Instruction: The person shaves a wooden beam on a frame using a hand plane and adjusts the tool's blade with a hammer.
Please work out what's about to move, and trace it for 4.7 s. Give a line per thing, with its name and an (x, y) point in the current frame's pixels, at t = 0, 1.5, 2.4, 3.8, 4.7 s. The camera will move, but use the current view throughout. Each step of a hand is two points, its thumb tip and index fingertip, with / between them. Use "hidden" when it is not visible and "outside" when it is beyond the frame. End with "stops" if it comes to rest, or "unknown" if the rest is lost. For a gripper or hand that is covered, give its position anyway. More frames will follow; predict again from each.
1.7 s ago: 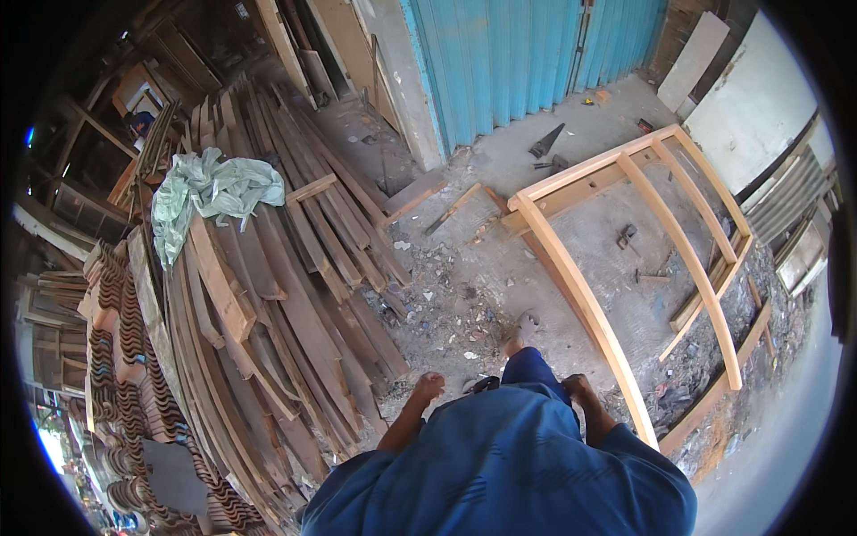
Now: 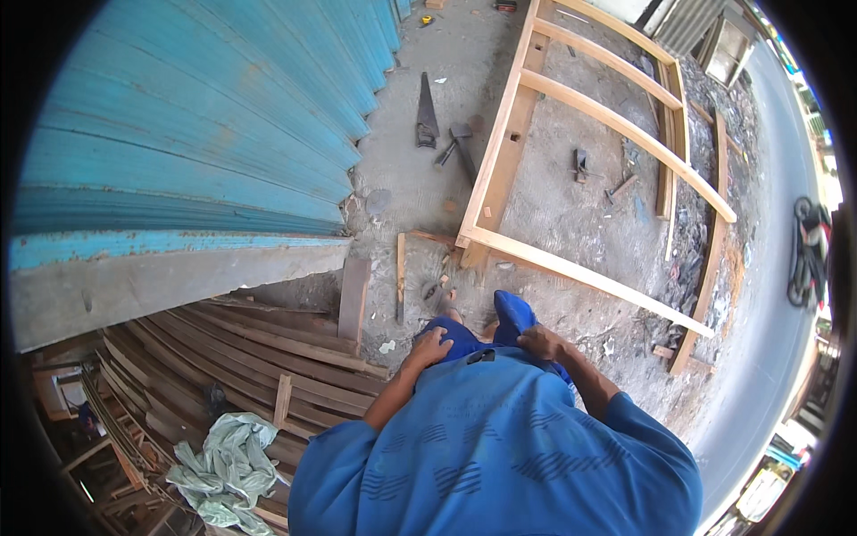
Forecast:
dark wooden hand plane: (580, 165) (580, 165) (580, 165) (570, 186) (549, 206)
left hand: (452, 341)/(442, 330) (471, 236)/(459, 232) (485, 205)/(468, 197) (479, 211)/(462, 203) (489, 201)/(466, 182)
right hand: (517, 343)/(520, 346) (515, 237)/(519, 237) (516, 228)/(521, 225) (562, 192)/(571, 187) (566, 220)/(551, 217)

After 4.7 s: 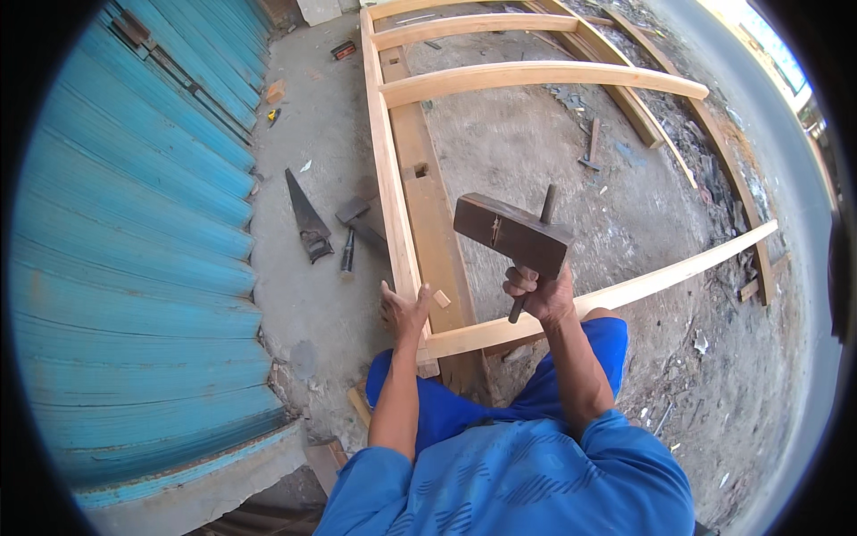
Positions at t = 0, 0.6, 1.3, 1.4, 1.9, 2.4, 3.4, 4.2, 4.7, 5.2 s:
dark wooden hand plane: (513, 236) (422, 317) (403, 282) (409, 327) (409, 303) (407, 281) (507, 265) (514, 290) stops
small hammer with wooden handle: (592, 146) (592, 146) (592, 146) (592, 146) (592, 146) (592, 146) (592, 146) (592, 146) (601, 181) (564, 248)
left hand: (428, 288)/(381, 282) (372, 315)/(343, 286) (433, 315)/(387, 262) (439, 357)/(394, 300) (440, 332)/(397, 279) (438, 312)/(398, 258) (429, 260)/(396, 239) (469, 270)/(441, 245) (476, 267)/(444, 242) (473, 264)/(442, 240)
right hand: (557, 237)/(529, 252) (447, 314)/(445, 279) (425, 298)/(422, 253) (433, 337)/(427, 292) (433, 322)/(429, 275) (432, 301)/(427, 255) (498, 270)/(504, 265) (588, 202)/(596, 179) (598, 194)/(598, 185) (574, 240)/(588, 244)

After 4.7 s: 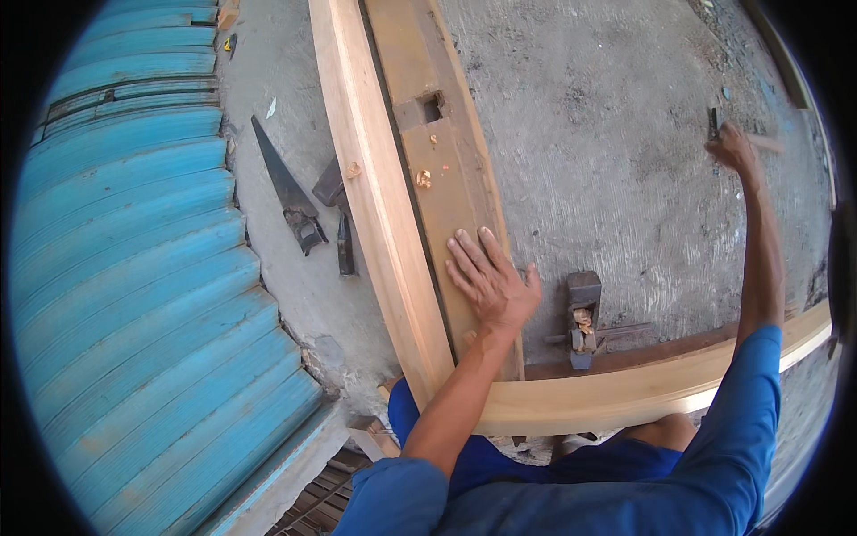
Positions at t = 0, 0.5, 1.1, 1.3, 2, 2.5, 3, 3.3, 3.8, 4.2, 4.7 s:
dark wooden hand plane: (583, 319) (583, 319) (583, 319) (583, 319) (583, 319) (583, 319) (583, 319) (583, 319) (583, 319) (573, 303) (469, 488)
small hammer with wooden handle: (741, 137) (671, 251) (617, 355) (614, 356) (596, 315) (641, 286) (599, 321) (601, 304) (601, 307) (601, 299) (530, 464)
left hand: (532, 267)/(481, 230) (527, 261)/(478, 224) (525, 261)/(482, 216) (456, 315)/(405, 269) (453, 388)/(440, 372) (452, 386)/(441, 375) (449, 390)/(436, 381) (448, 391)/(435, 383) (453, 389)/(438, 382) (462, 386)/(447, 377) (502, 402)/(484, 353)
right hand: (728, 146)/(729, 127) (686, 222)/(702, 226) (607, 303)/(616, 296) (594, 300)/(613, 285) (597, 280)/(600, 282) (609, 251)/(615, 248) (592, 273)/(603, 262) (592, 274)/(600, 265) (602, 265)/(606, 262) (632, 247)/(639, 244) (510, 388)/(529, 365)

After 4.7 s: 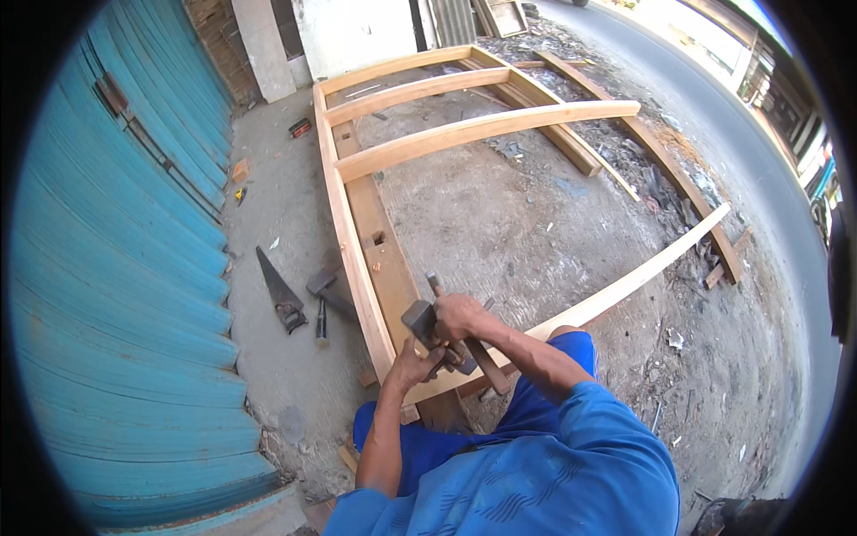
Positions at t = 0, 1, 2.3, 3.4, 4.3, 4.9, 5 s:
dark wooden hand plane: (435, 335) (424, 394) (494, 404) (426, 363) (397, 363) (373, 372) (353, 376)
small hammer with wooden handle: (466, 336) (500, 328) (530, 374) (515, 359) (476, 362) (490, 374) (481, 366)
left hand: (442, 353)/(424, 343) (427, 392)/(435, 376) (470, 381)/(443, 306) (439, 349)/(436, 335) (405, 345)/(416, 336) (387, 355)/(388, 348) (366, 361)/(368, 352)
right hand: (442, 330)/(449, 322) (495, 330)/(487, 309) (507, 385)/(499, 364) (502, 366)/(494, 361) (465, 372)/(465, 355) (468, 377)/(476, 368) (473, 373)/(479, 363)

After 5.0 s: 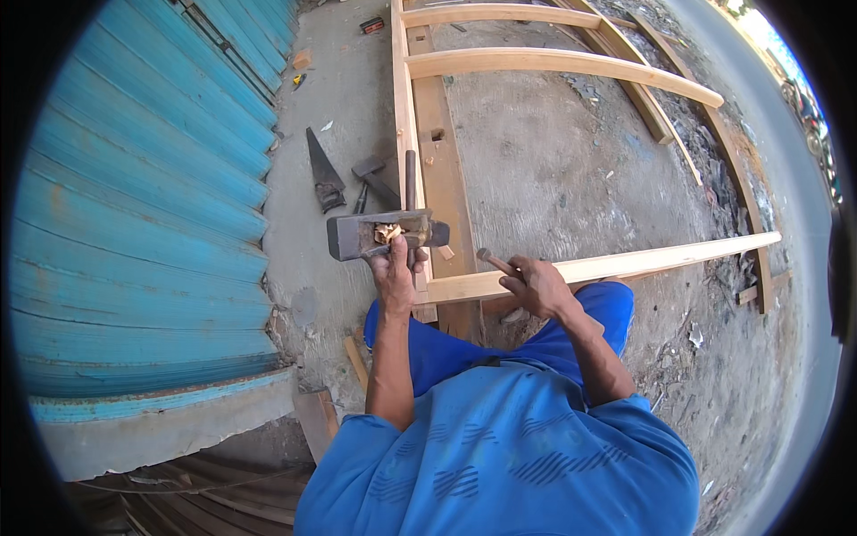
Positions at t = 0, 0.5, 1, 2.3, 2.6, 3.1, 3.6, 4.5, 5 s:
dark wooden hand plane: (383, 234) (400, 271) (436, 313) (417, 197) (419, 317) (430, 317) (429, 266) (422, 203) (414, 210)
small hammer with wooden handle: (516, 275) (573, 257) stops
left hand: (399, 236)/(403, 229) (399, 274)/(397, 281) (454, 352)/(415, 290) (435, 233)/(401, 186) (438, 350)/(402, 289) (449, 356)/(415, 295) (447, 298)/(415, 240) (443, 236)/(411, 185) (435, 246)/(399, 194)
right hand: (506, 281)/(514, 273) (450, 276)/(438, 233) (452, 326)/(448, 278) (433, 216)/(429, 177) (441, 341)/(430, 297) (447, 346)/(441, 296) (445, 286)/(445, 240) (436, 221)/(433, 179) (431, 231)/(428, 192)

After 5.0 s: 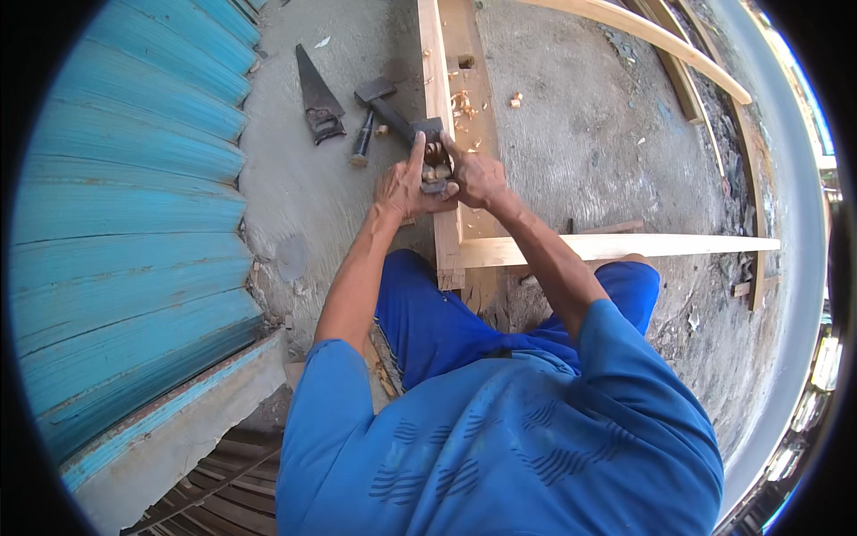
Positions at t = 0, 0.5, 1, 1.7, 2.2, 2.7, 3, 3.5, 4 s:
dark wooden hand plane: (433, 155) (426, 172) (430, 203) (471, 133) (524, 174) (442, 222) (438, 211) (436, 119) (427, 148)
left hand: (459, 203)/(415, 134) (450, 213)/(409, 147) (453, 242)/(410, 176) (450, 168)/(386, 114) (439, 259)/(423, 244) (455, 169)/(441, 146) (451, 169)/(450, 153) (446, 80)/(444, 77) (441, 102)/(435, 98)
right hand: (452, 181)/(449, 133) (446, 195)/(441, 147) (449, 228)/(443, 173) (477, 144)/(483, 113) (525, 186)/(533, 160) (457, 248)/(457, 194) (449, 237)/(452, 184) (443, 133)/(449, 92) (434, 168)/(441, 122)

